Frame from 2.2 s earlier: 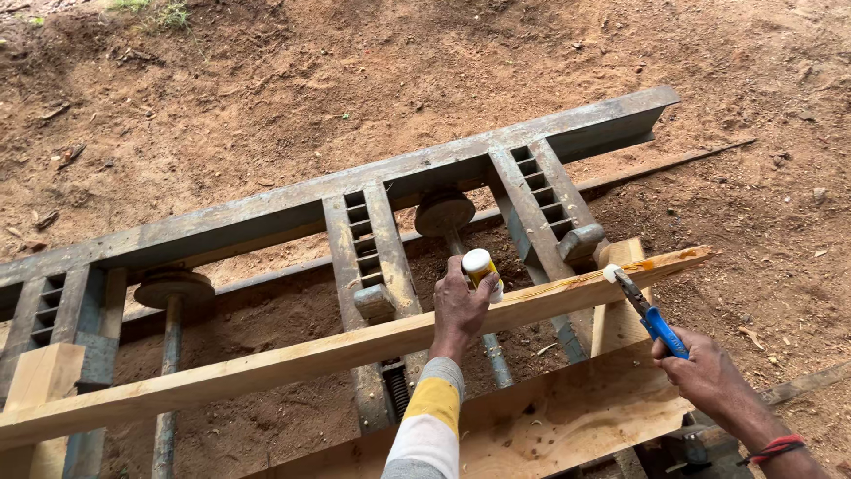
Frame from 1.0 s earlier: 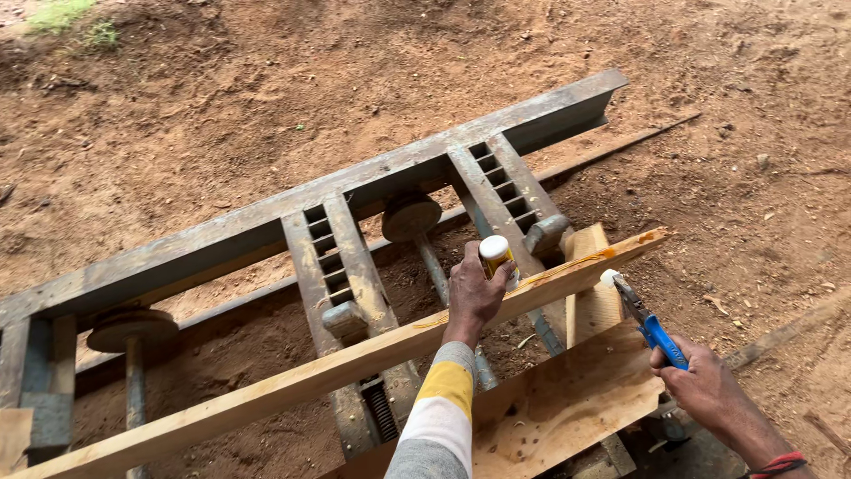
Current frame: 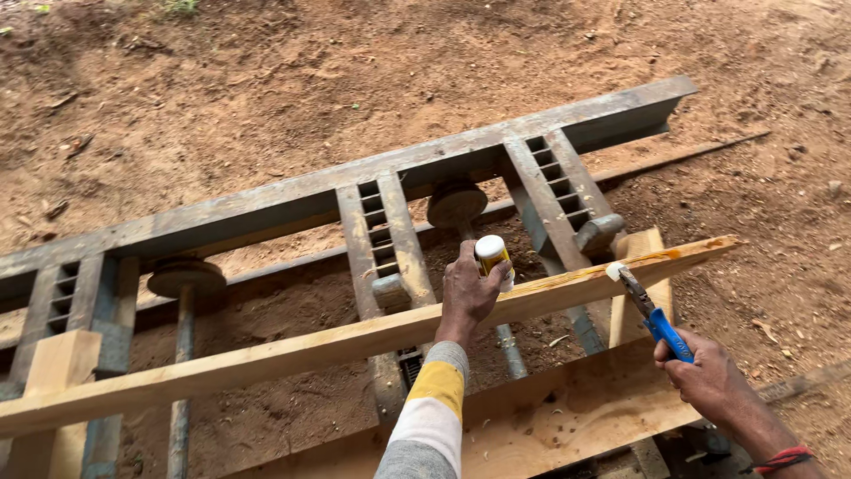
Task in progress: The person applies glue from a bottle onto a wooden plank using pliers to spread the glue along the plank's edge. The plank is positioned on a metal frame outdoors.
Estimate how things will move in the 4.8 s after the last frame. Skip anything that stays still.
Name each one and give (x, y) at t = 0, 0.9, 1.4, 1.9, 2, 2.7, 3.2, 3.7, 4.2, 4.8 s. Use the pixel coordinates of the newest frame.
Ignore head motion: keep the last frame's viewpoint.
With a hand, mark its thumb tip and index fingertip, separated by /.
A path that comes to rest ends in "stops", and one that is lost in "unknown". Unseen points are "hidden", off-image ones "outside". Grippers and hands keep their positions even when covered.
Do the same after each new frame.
white glue bottle with yellow label: (493, 259) (399, 286) (352, 298) (415, 277) (431, 275) (472, 261) (409, 283) (351, 305) (286, 319) (215, 336)
blue-handled pliers with white pad: (656, 317) (623, 324) (627, 328) (638, 329) (641, 327) (647, 332) (606, 340) (556, 353) (523, 360) (467, 360)
left hand: (510, 263)/(486, 250) (415, 288)/(394, 278) (366, 298)/(346, 289) (431, 280)/(411, 270) (443, 278)/(423, 267) (484, 264)/(463, 252) (421, 286)/(403, 272) (361, 307)/(345, 293) (296, 320)/(281, 308) (223, 335)/(210, 326)
right hand: (664, 362)/(664, 361) (641, 371)/(636, 368) (646, 379)/(641, 374) (654, 380)/(650, 373) (656, 378)/(652, 371) (658, 380)/(654, 375) (613, 390)/(611, 384) (565, 409)/(562, 401) (533, 420)/(529, 411) (475, 416)/(475, 408)

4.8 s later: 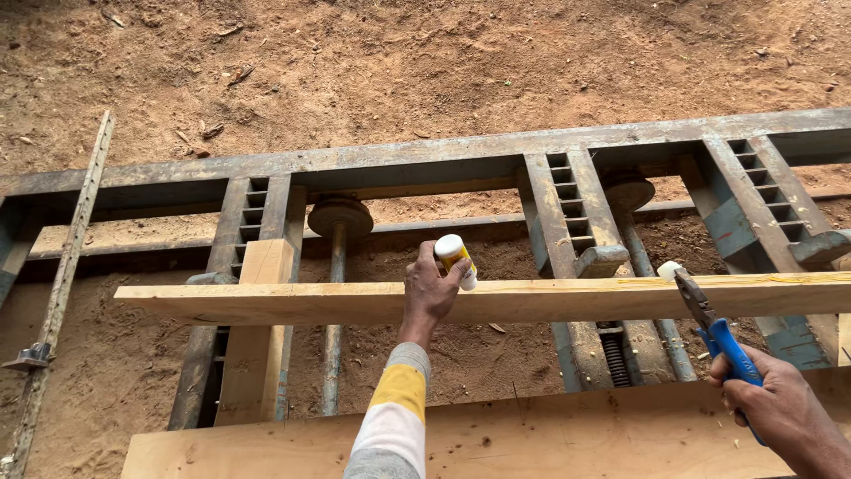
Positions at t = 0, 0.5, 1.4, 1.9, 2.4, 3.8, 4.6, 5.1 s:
white glue bottle with yellow label: (455, 259) (482, 257) (562, 253) (599, 251) (610, 251) (486, 252) (489, 256) (534, 250)
blue-handled pliers with white pad: (715, 330) (737, 336) (766, 346) (789, 354) (804, 360) (702, 335) (691, 330) (739, 348)
left hand: (467, 259)/(447, 250) (495, 259)/(475, 248) (577, 257)/(553, 244) (615, 254)/(591, 239) (625, 255)/(601, 239) (498, 254)/(479, 240) (502, 258)/(484, 245) (548, 251)/(527, 238)
right hand: (722, 385)/(720, 378) (744, 392)/(742, 386) (774, 402)/(770, 395) (795, 409)/(788, 400) (807, 416)/(803, 407) (706, 394)/(703, 387) (697, 390)/(694, 382) (739, 410)/(735, 399)

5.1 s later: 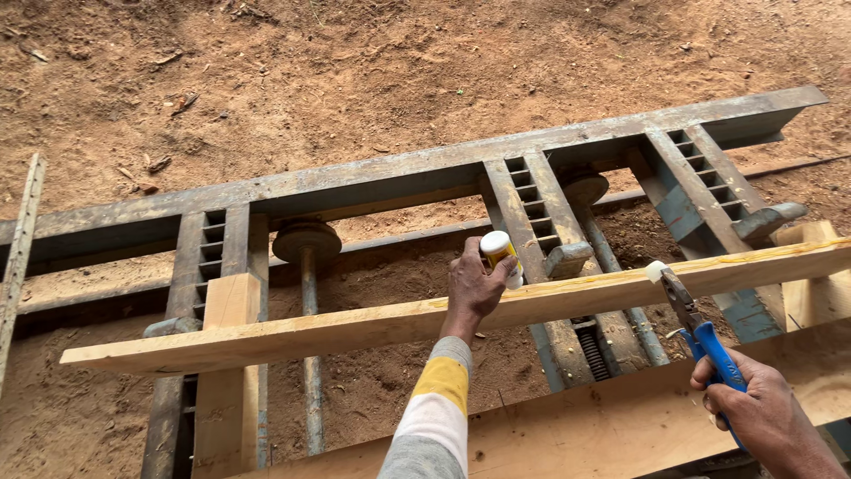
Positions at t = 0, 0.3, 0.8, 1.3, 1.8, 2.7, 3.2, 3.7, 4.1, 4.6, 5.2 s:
white glue bottle with yellow label: (501, 257) (477, 261) (420, 276) (375, 282) (344, 286) (290, 298) (304, 295) (350, 286) (392, 283) (430, 277) (449, 273)
blue-handled pliers with white pad: (699, 331) (682, 326) (616, 323) (588, 328) (569, 334) (527, 335) (528, 333) (568, 343) (585, 338) (611, 343) (604, 342)
left hand: (515, 257)/(494, 245) (492, 264)/(471, 252) (432, 276)/(411, 266) (387, 281)/(368, 270) (355, 286)/(337, 276) (302, 297)/(282, 287) (316, 295)/(297, 283) (362, 286)/(344, 274) (403, 285)/(384, 273) (442, 280)/(422, 266) (462, 275)/(441, 262)
right hand: (706, 391)/(702, 380) (689, 382)/(686, 376) (628, 375)/(624, 366) (600, 383)/(598, 373) (582, 396)/(579, 380) (538, 392)/(537, 382) (541, 388)/(539, 379) (577, 398)/(576, 389) (597, 393)/(593, 385) (622, 396)/(617, 388) (616, 393)/(613, 385)

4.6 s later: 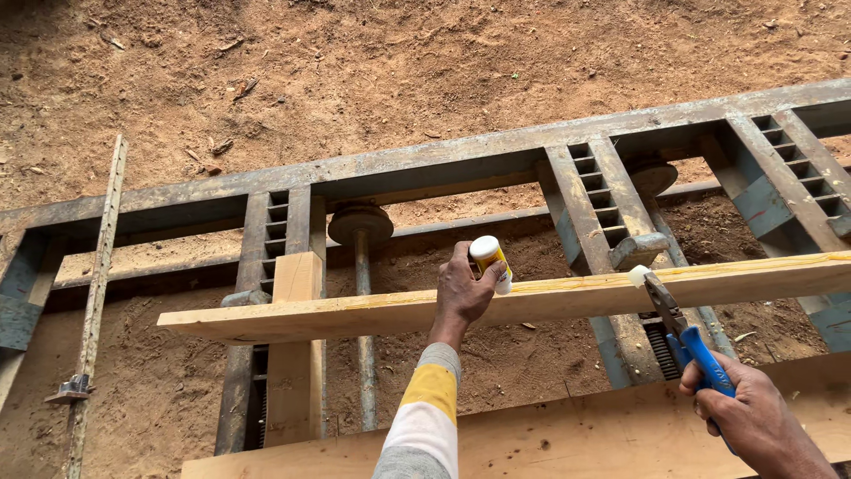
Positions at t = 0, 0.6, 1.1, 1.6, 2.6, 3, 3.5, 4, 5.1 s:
white glue bottle with yellow label: (491, 262) (511, 258) (491, 258) (470, 260) (430, 259) (410, 262) (389, 264) (374, 265) (359, 268)
blue-handled pliers with white pad: (685, 337) (676, 335) (675, 346) (650, 355) (612, 332) (595, 330) (579, 325) (571, 322) (559, 315)
left hand: (504, 265)/(483, 251) (525, 261)/(503, 247) (505, 262)/(484, 247) (480, 262)/(463, 249) (441, 261)/(424, 248) (422, 264)/(405, 253) (400, 265)/(384, 254) (385, 267)/(368, 252) (371, 269)/(352, 253)
right hand: (696, 393)/(691, 384) (689, 390)/(685, 381) (685, 406)/(681, 396) (650, 419)/(649, 405) (616, 390)/(613, 381) (602, 385)/(600, 375) (587, 382)/(585, 371) (579, 380)/(578, 368) (568, 373)/(567, 362)

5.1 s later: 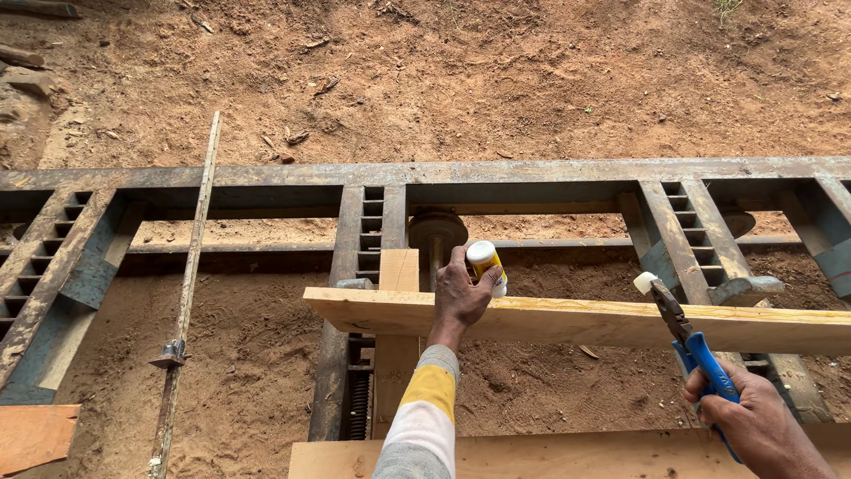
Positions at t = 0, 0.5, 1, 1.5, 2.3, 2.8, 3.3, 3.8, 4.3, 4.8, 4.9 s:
white glue bottle with yellow label: (487, 266) (478, 266) (461, 262) (445, 261) (423, 263) (444, 267) (469, 268) (491, 269) (497, 265) (467, 262) (460, 262)
blue-handled pliers with white pad: (690, 342) (685, 340) (673, 337) (656, 335) (635, 324) (642, 333) (655, 343) (670, 350) (676, 353) (651, 343) (644, 340)
left hand: (501, 268)/(479, 250) (491, 266)/(470, 253) (475, 264)/(453, 252) (459, 261)/(438, 248) (437, 263)/(416, 250) (458, 268)/(436, 256) (483, 270)/(462, 257) (506, 272)/(486, 259) (511, 269)/(492, 254) (480, 263)/(459, 250) (473, 262)/(453, 250)
right hand: (699, 402)/(697, 391) (694, 401)/(693, 390) (681, 397)/(679, 385) (665, 395)/(664, 385) (647, 385)/(646, 374) (651, 393)/(651, 381) (663, 400)/(662, 391) (676, 408)/(674, 398) (681, 411)/(679, 401) (658, 399)/(657, 389) (653, 398)/(652, 387)

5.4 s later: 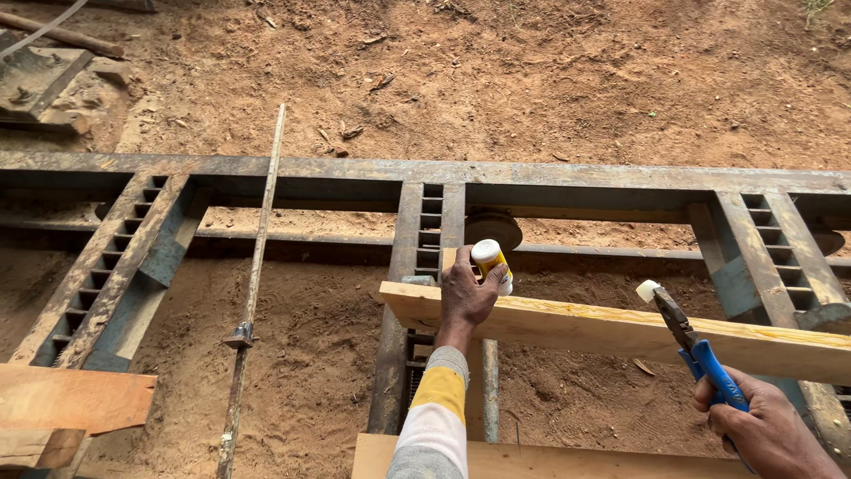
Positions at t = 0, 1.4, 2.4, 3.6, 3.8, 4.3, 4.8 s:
white glue bottle with yellow label: (492, 265) (423, 259) (387, 255) (400, 256) (405, 255) (418, 256) (432, 258)
blue-handled pliers with white pad: (695, 350) (603, 338) (583, 331) (595, 331) (599, 333) (606, 335) (611, 338)
left hand: (505, 265)/(484, 251) (438, 259)/(416, 248) (400, 254)/(377, 245) (414, 255)/(392, 245) (419, 255)/(396, 244) (434, 257)/(410, 245) (448, 259)/(424, 245)
right hand: (710, 415)/(708, 400) (621, 392)/(618, 385) (604, 383)/(600, 377) (613, 383)/(609, 378) (618, 386)/(614, 380) (624, 387)/(619, 382) (630, 391)/(623, 382)

